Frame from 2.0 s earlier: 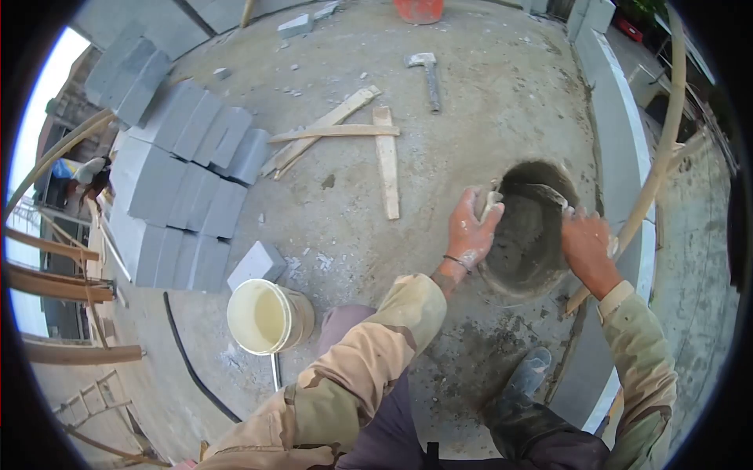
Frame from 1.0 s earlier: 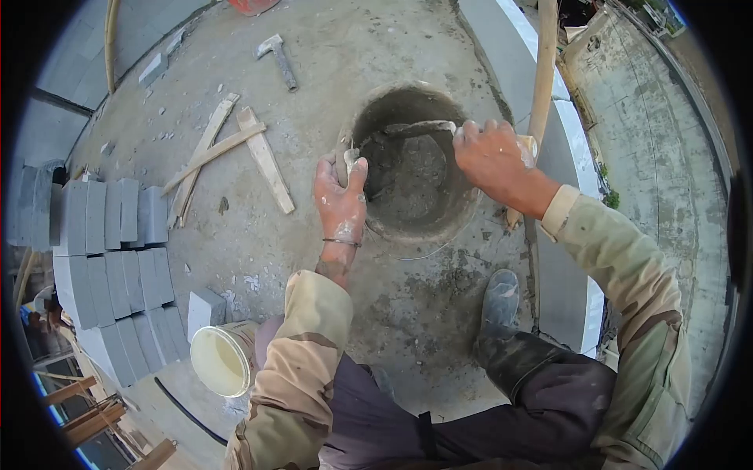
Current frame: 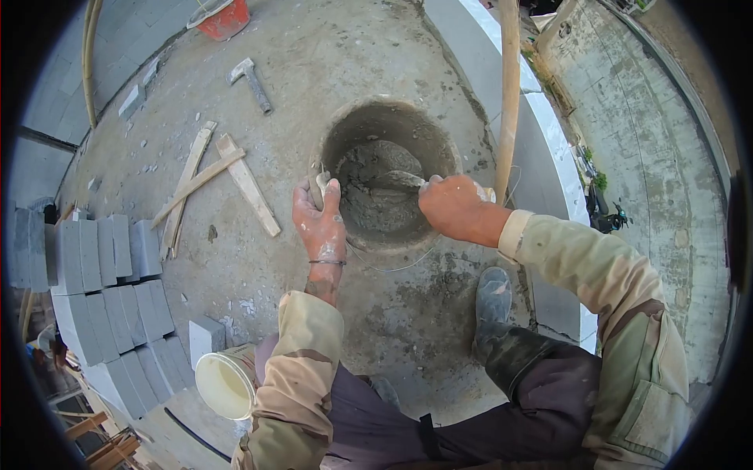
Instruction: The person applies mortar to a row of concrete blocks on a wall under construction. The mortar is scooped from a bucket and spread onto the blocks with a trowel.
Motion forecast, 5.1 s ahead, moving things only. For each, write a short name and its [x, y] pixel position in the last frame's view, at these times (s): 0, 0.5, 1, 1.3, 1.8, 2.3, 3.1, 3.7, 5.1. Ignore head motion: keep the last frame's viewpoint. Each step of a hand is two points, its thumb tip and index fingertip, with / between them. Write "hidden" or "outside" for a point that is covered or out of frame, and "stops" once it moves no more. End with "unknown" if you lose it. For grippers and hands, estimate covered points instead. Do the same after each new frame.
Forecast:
grey mortar bucket: [386, 176] [391, 182] [401, 184] [394, 184] [390, 185] [381, 179] [400, 181] [392, 178] [411, 174]
wooden-handled trowel: [418, 182] [448, 183] [419, 222] [419, 222] [419, 222] [421, 209] [438, 162] [430, 219] [438, 223]
left hand: [333, 182]/[320, 176] [341, 190]/[327, 183] [348, 193]/[333, 181] [347, 192]/[331, 181] [341, 192]/[329, 181] [333, 188]/[322, 181] [353, 182]/[341, 175] [339, 179]/[329, 172] [357, 177]/[344, 173]
right hand: [440, 208]/[438, 201] [479, 194]/[487, 189] [423, 194]/[441, 190] [389, 156]/[390, 156] [397, 169]/[400, 166] [444, 221]/[467, 200] [473, 202]/[471, 200] [447, 220]/[455, 227] [454, 237]/[458, 242]

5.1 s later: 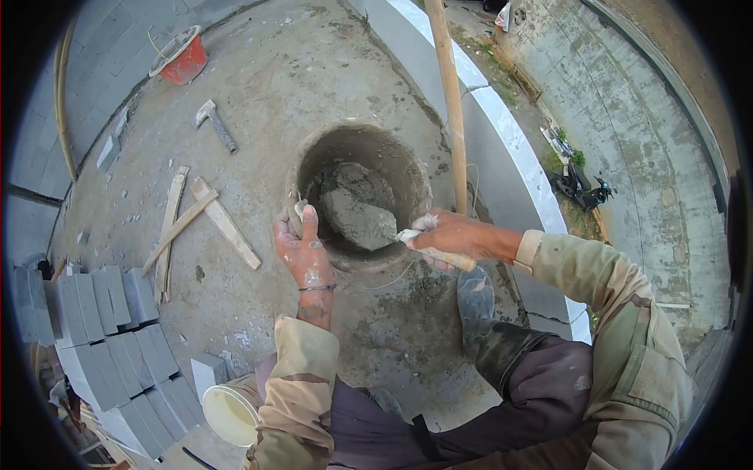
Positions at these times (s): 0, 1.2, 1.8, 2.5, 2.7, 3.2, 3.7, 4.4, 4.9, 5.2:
grey mortar bucket: [361, 194] [348, 190] [330, 201] [338, 200] [322, 203] [325, 205] [340, 208] [325, 208] stops
wooden-handled trowel: [394, 235] [478, 208] [607, 207] [570, 256] [566, 248] [525, 215] [499, 221] [497, 208] [547, 209] [521, 187]
left hand: [310, 205]/[301, 203] [340, 232]/[320, 231] [316, 253]/[313, 251] [321, 239]/[311, 234] [301, 244]/[289, 239] [305, 242]/[294, 244] [328, 241]/[318, 244] [312, 246]/[306, 246] [318, 245]/[306, 247] [318, 244]/[304, 246]
right hand: [411, 245]/[418, 250] [496, 237]/[500, 238] [615, 231]/[607, 222] [568, 263]/[566, 259] [554, 252]/[560, 252] [529, 223]/[527, 228] [509, 228]/[508, 233] [511, 222]/[507, 216] [541, 214]/[543, 211] [516, 207]/[521, 194]

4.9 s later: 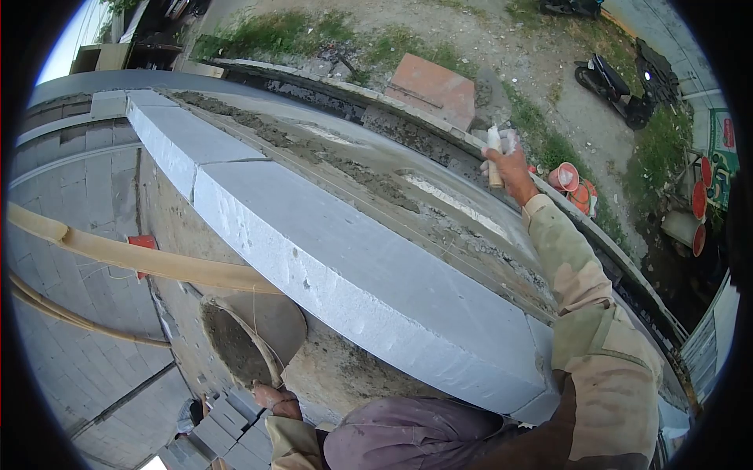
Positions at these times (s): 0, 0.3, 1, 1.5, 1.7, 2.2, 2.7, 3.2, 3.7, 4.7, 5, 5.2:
grey mortar bucket: [252, 338] [251, 337] [252, 340] [253, 339] [252, 338] [254, 335] [252, 374] [247, 390] [248, 371] [245, 358] [257, 340] [259, 338]
wooden-handled trowel: [494, 127] [423, 137] [384, 172] [389, 161] [385, 186] [452, 172] [228, 408] [288, 377] [273, 388] [226, 407] [191, 236] [393, 81]
left hand: [252, 378]/[256, 374] [251, 379]/[254, 374] [254, 380]/[258, 374] [254, 380]/[258, 376] [253, 380]/[256, 375] [255, 376]/[262, 369] [264, 395]/[253, 392] [256, 409]/[249, 397] [256, 397]/[258, 389] [243, 388]/[268, 390] [252, 385]/[275, 384] [251, 383]/[275, 384]
right hand: [484, 148]/[492, 135] [427, 183]/[426, 153] [401, 193]/[399, 187] [405, 158]/[405, 165] [397, 181]/[397, 188] [474, 163]/[470, 170] [246, 421]/[232, 414] [299, 381]/[301, 374] [284, 398]/[288, 387] [244, 421]/[248, 403] [246, 299]/[256, 237] [421, 124]/[414, 102]

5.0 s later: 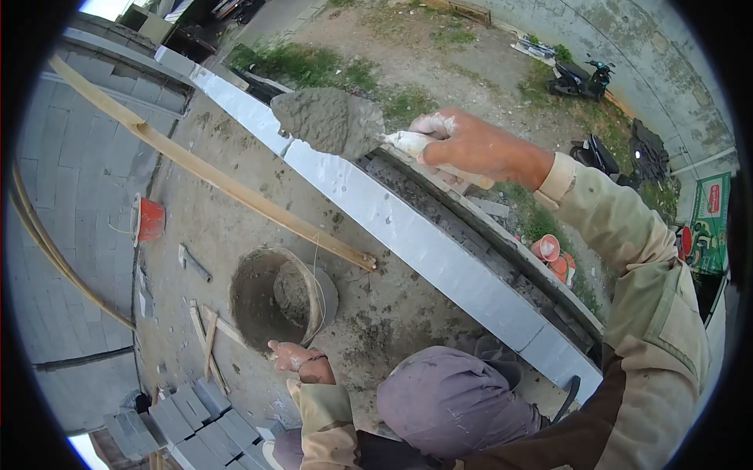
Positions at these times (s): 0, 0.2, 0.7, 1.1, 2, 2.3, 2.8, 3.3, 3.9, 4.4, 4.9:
grey mortar bucket: [282, 301] [282, 301] [244, 283] [240, 292] [246, 283] [248, 281] [249, 277] [249, 281] [245, 283] [252, 263] [251, 259]
wooden-handled trowel: [379, 136] [461, 118] [504, 139] [445, 131] [381, 170] [381, 167] [385, 171] [402, 153] [394, 130] [444, 147] [223, 246]
left hand: [265, 343]/[284, 352] [265, 341]/[285, 351] [229, 308]/[236, 324] [227, 311]/[239, 331] [226, 302]/[244, 323] [230, 298]/[243, 318] [232, 294]/[246, 309] [230, 300]/[243, 315] [228, 304]/[244, 317] [234, 297]/[255, 310] [253, 299]/[251, 310]
right hand: [416, 169]/[410, 154] [473, 142]/[467, 133] [489, 153]/[494, 149] [433, 153]/[443, 143] [389, 179]/[390, 180] [392, 178]/[394, 180] [395, 171]/[392, 175] [414, 162]/[407, 163] [388, 156]/[394, 140] [448, 160]/[450, 163] [257, 265]/[238, 241]

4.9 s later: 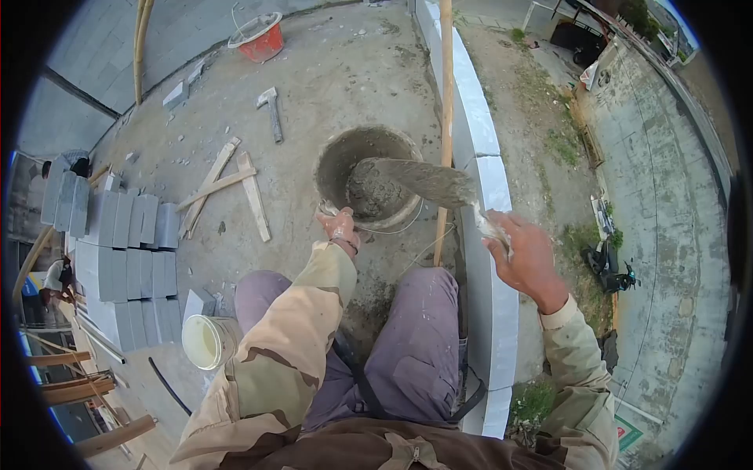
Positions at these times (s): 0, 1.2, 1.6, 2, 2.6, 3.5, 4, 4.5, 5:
grey mortar bucket: [369, 179] [338, 195] [340, 189] [354, 144] [341, 118] [352, 117] [351, 118] [348, 120] [343, 123]
wooden-handled trowel: [469, 201] [357, 224] [365, 203] [555, 159] [512, 170] [493, 154] [467, 129] [468, 123] [511, 135]
left hand: [341, 207]/[322, 210] [296, 201]/[291, 187] [302, 218]/[291, 194] [327, 161]/[326, 154] [328, 109]/[308, 122] [340, 101]/[322, 128] [337, 102]/[325, 125] [335, 104]/[320, 126] [328, 106]/[314, 129]
right hand: [490, 241]/[491, 216] [373, 246]/[374, 240] [386, 227]/[380, 221] [562, 182]/[560, 176] [508, 176]/[507, 174] [494, 161]/[494, 164] [468, 137]/[468, 140] [467, 133]/[469, 135] [508, 139]/[507, 140]

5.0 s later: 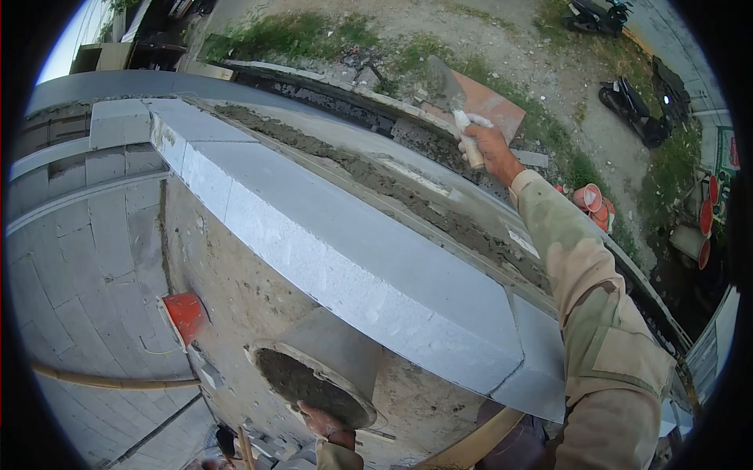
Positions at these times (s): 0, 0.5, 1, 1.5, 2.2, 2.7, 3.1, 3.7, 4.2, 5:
grey mortar bucket: [320, 368] [320, 369] [320, 368] [322, 370] [320, 367] [324, 372] [340, 351] outside outside [410, 457]
wooden-handled trowel: [458, 110] [403, 107] [371, 156] [352, 165] [351, 154] [504, 198] hidden outside outside outside
left hand: [297, 400]/[317, 404] [295, 401]/[315, 397] [296, 401]/[313, 405] [296, 401]/[313, 401] [297, 401]/[316, 404] [312, 410]/[315, 422] [348, 390]/[345, 380] outside outside outside/[406, 469]
right hand: [465, 127]/[461, 121] [402, 142]/[403, 118] [383, 153]/[387, 161] [362, 156]/[368, 164] [360, 145]/[368, 154] [540, 188]/[534, 199] unknown

